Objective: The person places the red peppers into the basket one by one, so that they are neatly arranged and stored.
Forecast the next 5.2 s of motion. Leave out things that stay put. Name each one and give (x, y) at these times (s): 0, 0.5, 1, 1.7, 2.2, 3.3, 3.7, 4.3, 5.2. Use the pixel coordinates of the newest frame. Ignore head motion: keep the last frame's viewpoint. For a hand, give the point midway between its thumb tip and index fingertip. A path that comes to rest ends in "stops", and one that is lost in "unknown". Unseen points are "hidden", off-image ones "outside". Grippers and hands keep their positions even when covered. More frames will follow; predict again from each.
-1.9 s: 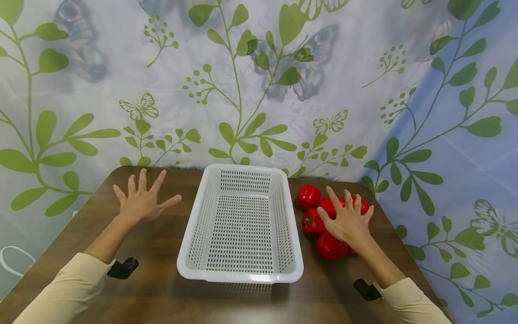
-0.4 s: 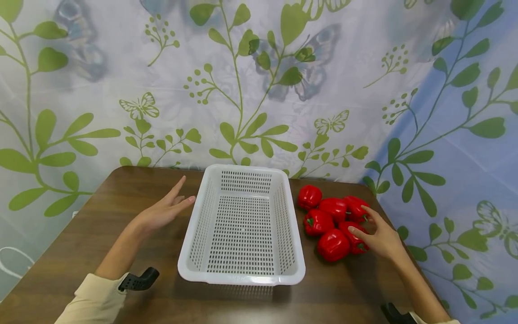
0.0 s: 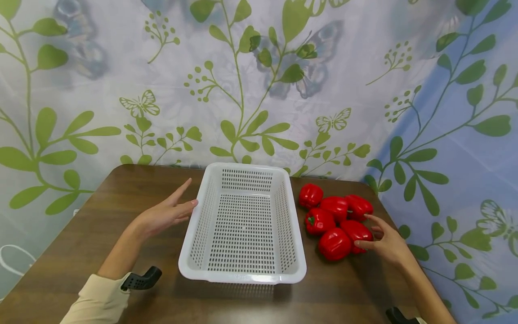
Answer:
red bell pepper: (355, 235) (355, 235) (356, 233) (357, 233) (367, 227) (327, 183) (303, 171) (267, 162) (233, 174)
right hand: (365, 229) (364, 235) (362, 236) (364, 234) (375, 225) (334, 178) (311, 166) (273, 156) (238, 165)

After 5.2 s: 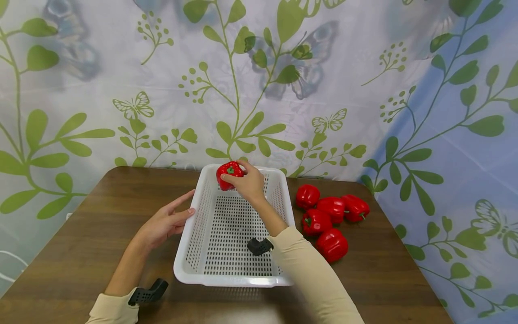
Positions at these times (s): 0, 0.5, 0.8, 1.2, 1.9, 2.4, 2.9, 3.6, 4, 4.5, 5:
red bell pepper: (229, 176) (225, 187) (226, 189) stops
right hand: (234, 167) (229, 178) (229, 181) (231, 186) (234, 186) (234, 187) (233, 187) (232, 187) (235, 180) (251, 174) (285, 181)

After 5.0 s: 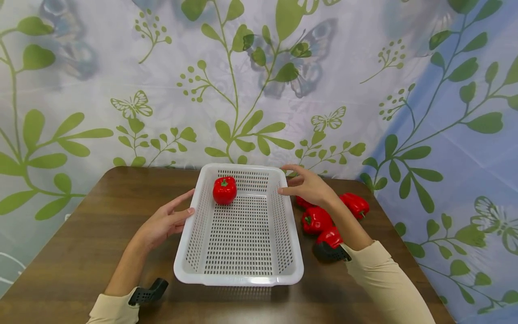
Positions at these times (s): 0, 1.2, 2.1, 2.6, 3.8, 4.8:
red bell pepper: (329, 239) (329, 239) (330, 241) (331, 243) (327, 214) (285, 181)
right hand: (285, 179) (342, 229) (343, 238) (344, 240) (336, 208) (285, 174)

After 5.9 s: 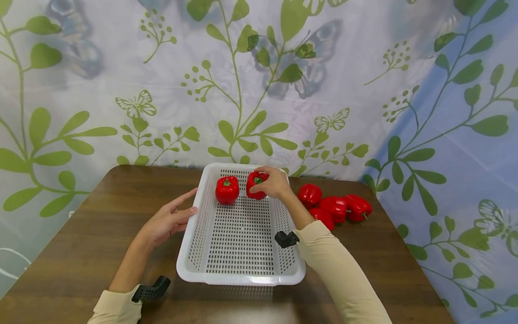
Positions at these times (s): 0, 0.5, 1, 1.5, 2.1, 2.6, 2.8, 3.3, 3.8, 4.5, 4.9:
right hand: (257, 180) (255, 186) (255, 188) (255, 190) (254, 190) (262, 181) (270, 178) (290, 183) (307, 199) (315, 212) (315, 217)

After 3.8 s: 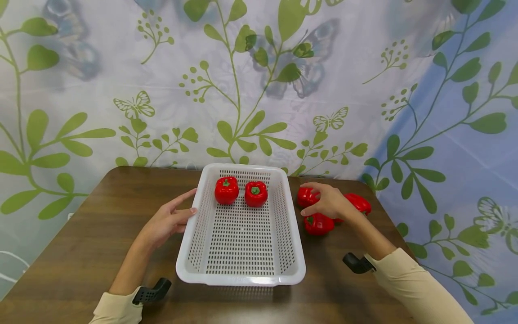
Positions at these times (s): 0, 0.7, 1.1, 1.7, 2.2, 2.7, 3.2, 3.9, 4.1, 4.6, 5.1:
red bell pepper: (319, 223) (319, 223) (316, 220) (315, 220) (316, 220) (315, 208) (312, 196) (298, 183) (289, 181) (263, 178) (244, 189)
right hand: (306, 199) (315, 211) (315, 216) (315, 220) (317, 219) (317, 207) (316, 193) (298, 178) (290, 176) (264, 175) (245, 186)

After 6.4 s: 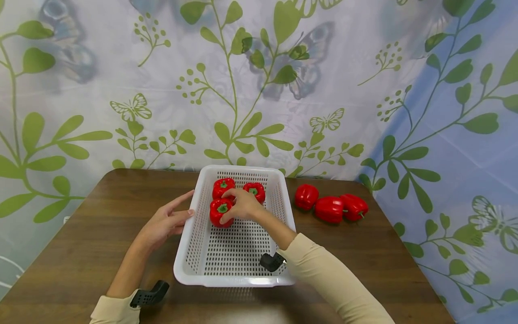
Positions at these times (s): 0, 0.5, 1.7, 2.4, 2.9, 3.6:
right hand: (225, 210) (225, 212) (226, 211) (226, 211) (228, 209) (259, 189)

